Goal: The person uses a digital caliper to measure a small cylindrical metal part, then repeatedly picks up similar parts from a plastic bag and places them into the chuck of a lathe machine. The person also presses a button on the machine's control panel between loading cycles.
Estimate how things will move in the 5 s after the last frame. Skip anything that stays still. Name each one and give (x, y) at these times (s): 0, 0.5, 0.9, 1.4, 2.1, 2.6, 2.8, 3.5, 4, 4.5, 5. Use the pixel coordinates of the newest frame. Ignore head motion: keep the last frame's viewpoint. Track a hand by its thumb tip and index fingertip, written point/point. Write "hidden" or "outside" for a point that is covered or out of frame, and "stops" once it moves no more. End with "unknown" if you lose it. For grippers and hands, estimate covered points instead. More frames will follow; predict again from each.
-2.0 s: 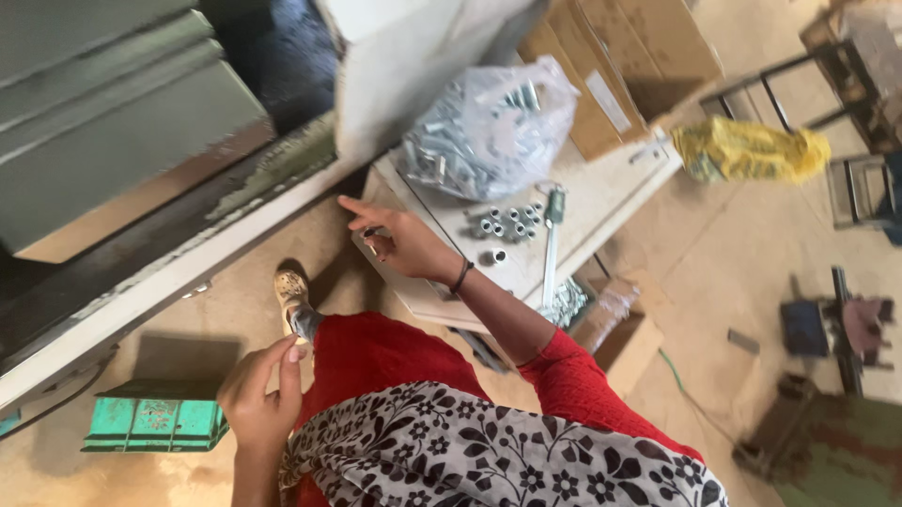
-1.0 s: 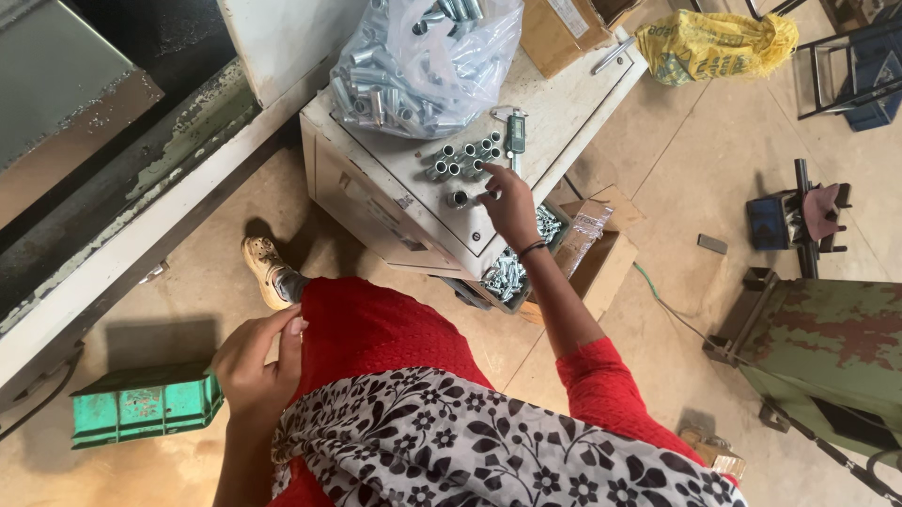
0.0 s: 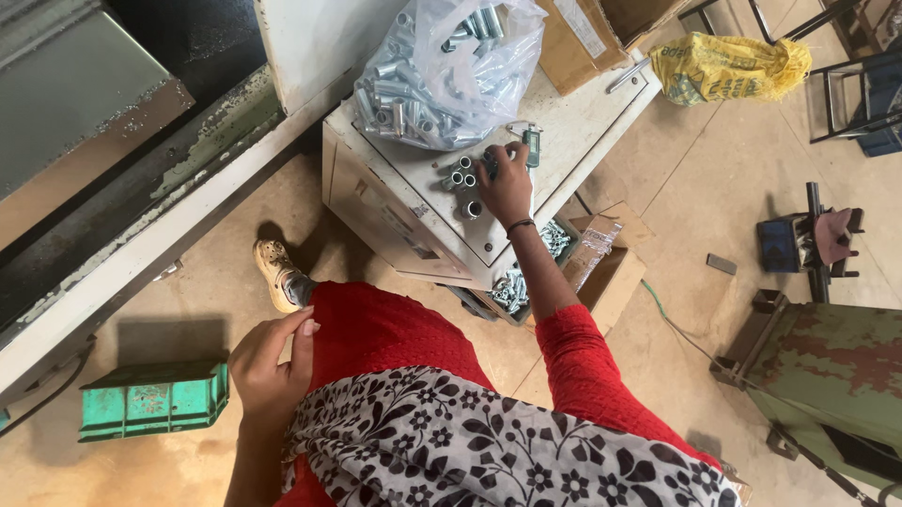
bunch of several metal sleeves: (495, 159) (507, 170) outside (594, 2) hidden hidden hidden hidden hidden hidden hidden
bunch of three metal sleeves: (459, 175) (459, 175) (459, 175) (459, 175) (462, 187) (613, 50) (604, 3) hidden hidden hidden hidden
left hand: (307, 320)/(307, 310) (309, 321)/(309, 311) (309, 322)/(309, 312) (308, 318)/(306, 307) (323, 318)/(322, 309) (290, 324)/(289, 316) (300, 322)/(299, 314) (300, 322)/(300, 314) (292, 324)/(289, 315) (319, 305)/(317, 298) (311, 301)/(309, 293)
right hand: (476, 163)/(489, 149) (493, 171)/(505, 161) outside (603, 4)/outside (455, 203)/(452, 182) (613, 67)/(617, 45) outside (484, 75)/(477, 75) (460, 84)/(457, 78) (447, 92)/(440, 80) (484, 106)/(481, 89)

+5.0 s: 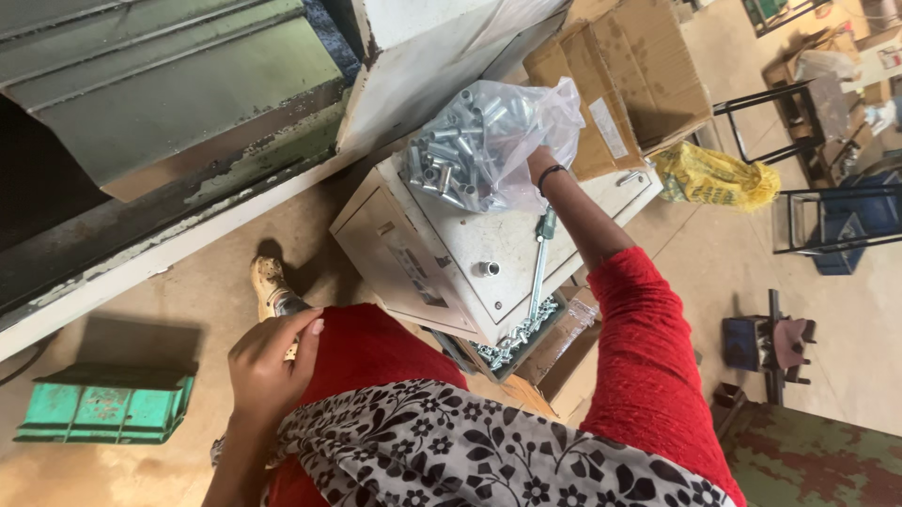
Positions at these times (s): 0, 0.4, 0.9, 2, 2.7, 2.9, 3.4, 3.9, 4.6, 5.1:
handful of silver metal sleeves: hidden hidden hidden hidden hidden hidden hidden (619, 165) (307, 346) (294, 369)
left hand: (315, 321)/(316, 312) (315, 320)/(316, 311) (318, 321)/(319, 312) (318, 326)/(317, 316) (341, 310)/(342, 301) (333, 312)/(334, 303) (329, 315)/(329, 303) (315, 301)/(333, 282) (262, 309)/(318, 300) (258, 334)/(307, 323)
right hand: (501, 170)/(500, 154) (504, 179)/(501, 163) (496, 164)/(497, 145) (475, 145)/(478, 118) (481, 152)/(480, 128) (484, 157)/(482, 133) (502, 164)/(502, 138) (611, 167)/(651, 136) (291, 359)/(271, 342) (288, 371)/(249, 356)

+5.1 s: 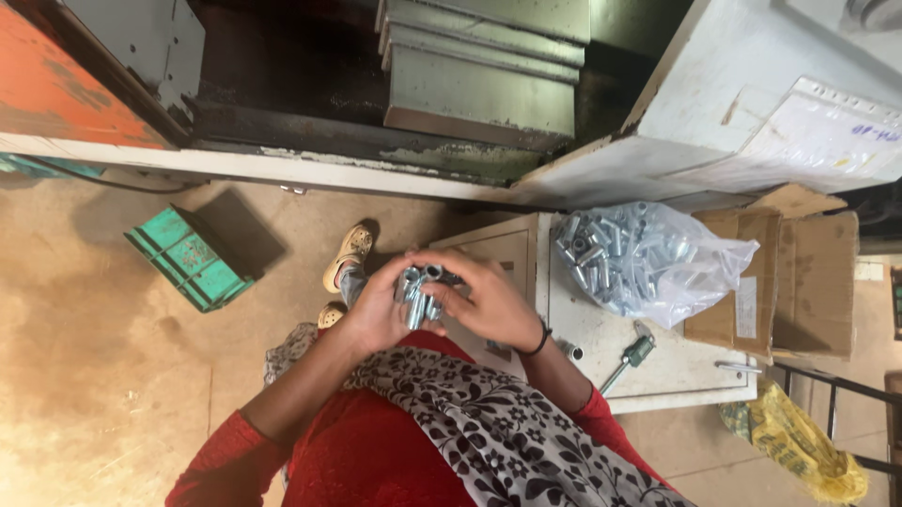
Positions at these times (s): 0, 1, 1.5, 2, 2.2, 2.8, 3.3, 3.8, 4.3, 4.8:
handful of silver metal sleeves: (421, 293) outside outside outside outside outside outside outside outside (300, 134)
small silver metal sleeve: hidden outside outside outside outside hidden hidden hidden outside (511, 166)
left hand: (410, 251)/(444, 270) outside outside outside outside outside outside outside outside (315, 106)/(339, 100)
right hand: (427, 289)/(412, 256) outside outside outside outside outside outside outside outside (509, 166)/(512, 123)

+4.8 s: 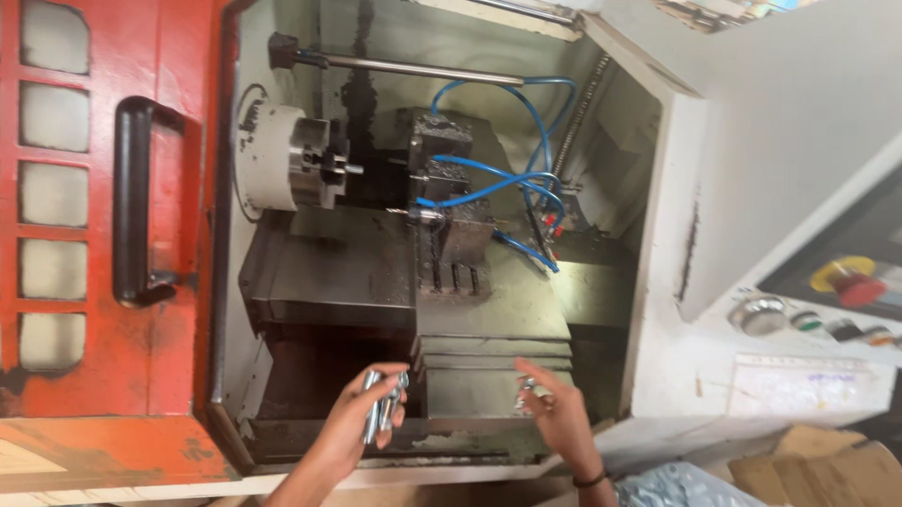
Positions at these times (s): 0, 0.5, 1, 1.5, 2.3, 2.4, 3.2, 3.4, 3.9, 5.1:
handful of silver metal sleeves: (382, 401) (394, 491) (409, 504) outside outside outside outside outside outside outside
small silver metal sleeve: (527, 393) (508, 418) (487, 446) (463, 477) (454, 497) (484, 496) outside outside outside hidden
left hand: (392, 381)/(404, 373) (394, 465)/(410, 453) (412, 474)/(424, 466) (414, 505)/(427, 485) outside/(404, 492) outside/(405, 495) outside/(430, 506) outside outside (397, 493)/(406, 471)
right hand: (526, 393)/(519, 363) (761, 340)/(786, 314) (722, 333)/(733, 302) (453, 491)/(441, 464) (460, 497)/(451, 473) (491, 502)/(487, 482) outside outside outside (454, 459)/(446, 449)

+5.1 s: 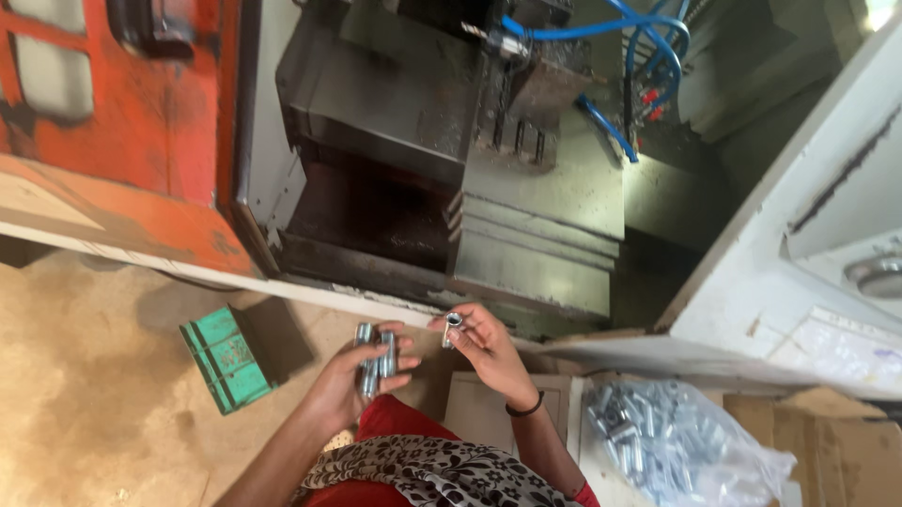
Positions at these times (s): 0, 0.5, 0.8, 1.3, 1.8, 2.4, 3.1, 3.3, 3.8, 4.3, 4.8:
handful of silver metal sleeves: (375, 358) (449, 74) (452, 45) (449, 41) (449, 46) (453, 62) (442, 43) (428, 11) (372, 153) (343, 298) (352, 325)
small silver metal sleeve: hidden outside outside outside outside hidden hidden hidden (659, 164) (751, 243) (489, 248)
small silver metal sleeve: (451, 330) (431, 93) outside outside outside outside outside outside stops
left hand: (386, 343)/(399, 326) (455, 91)/(457, 75) (422, 48)/(431, 30) (410, 52)/(425, 26) (409, 59)/(427, 31) (412, 74)/(435, 40) (405, 52)/(423, 25) (393, 16)/(402, 4) (394, 156)/(390, 137) (356, 290)/(358, 287) (367, 323)/(369, 319)
right hand: (450, 331)/(445, 319) (429, 123)/(431, 120) (429, 5)/(435, 0) outside outside outside outside outside (682, 187)/(706, 170) (789, 232)/(868, 216) (519, 247)/(513, 241)

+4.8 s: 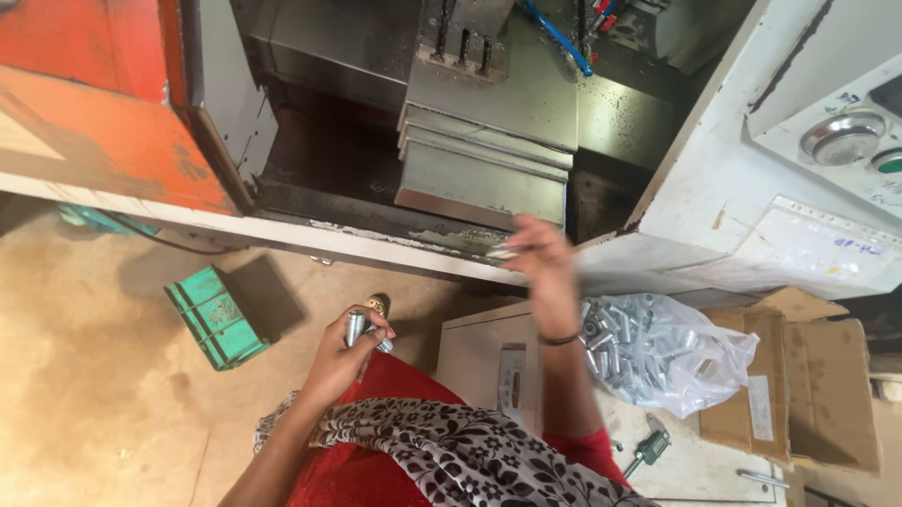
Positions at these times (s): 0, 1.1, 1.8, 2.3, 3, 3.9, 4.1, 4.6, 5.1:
handful of silver metal sleeves: (364, 332) (374, 342) (377, 340) (390, 350) (307, 350) (354, 203) (406, 94) (419, 11) (422, 18)
small silver metal sleeve: (503, 252) (506, 343) (586, 402) (597, 431) (597, 431) hidden hidden hidden hidden
small silver metal sleeve: hidden hidden hidden hidden (407, 342) (434, 244) (437, 147) outside outside
left hand: (379, 329)/(381, 324) (394, 342)/(397, 327) (398, 342)/(402, 331) (410, 352)/(415, 344) (290, 318)/(316, 336) (354, 205)/(368, 195) (402, 105)/(399, 86) (400, 29)/(396, 27) (398, 34)/(392, 25)
right hand: (530, 241)/(523, 234) (492, 354)/(508, 352) (584, 398)/(600, 400) (503, 365)/(495, 339) (393, 352)/(401, 351) (437, 256)/(433, 233) (446, 159)/(445, 137) outside outside

